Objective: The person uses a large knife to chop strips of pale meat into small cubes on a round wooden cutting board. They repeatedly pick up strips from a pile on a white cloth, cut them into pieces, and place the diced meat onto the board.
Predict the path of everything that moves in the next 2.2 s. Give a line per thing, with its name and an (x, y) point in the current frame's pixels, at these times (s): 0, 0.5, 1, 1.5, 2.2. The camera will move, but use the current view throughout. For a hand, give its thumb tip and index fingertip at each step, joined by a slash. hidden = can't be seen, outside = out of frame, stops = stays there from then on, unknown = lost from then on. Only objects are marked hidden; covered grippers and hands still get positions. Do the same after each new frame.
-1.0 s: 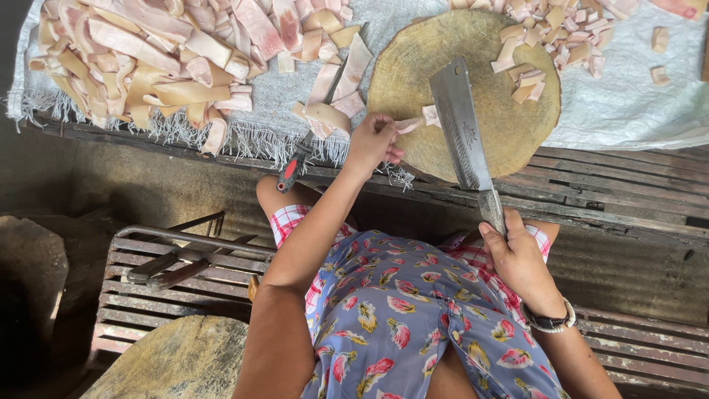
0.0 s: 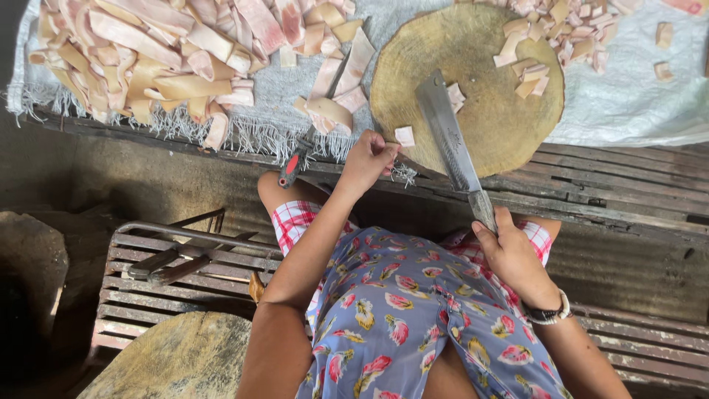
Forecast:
large steel cleaver: (455, 151) (441, 150) (440, 158) (449, 150) (415, 143)
left hand: (395, 150)/(383, 147) (388, 139)/(380, 138) (381, 140)/(377, 137) (386, 133)/(382, 120) (320, 114)/(325, 98)
right hand: (477, 227)/(489, 214) (470, 230)/(483, 210) (475, 235)/(486, 219) (479, 233)/(491, 215) (451, 214)/(456, 196)

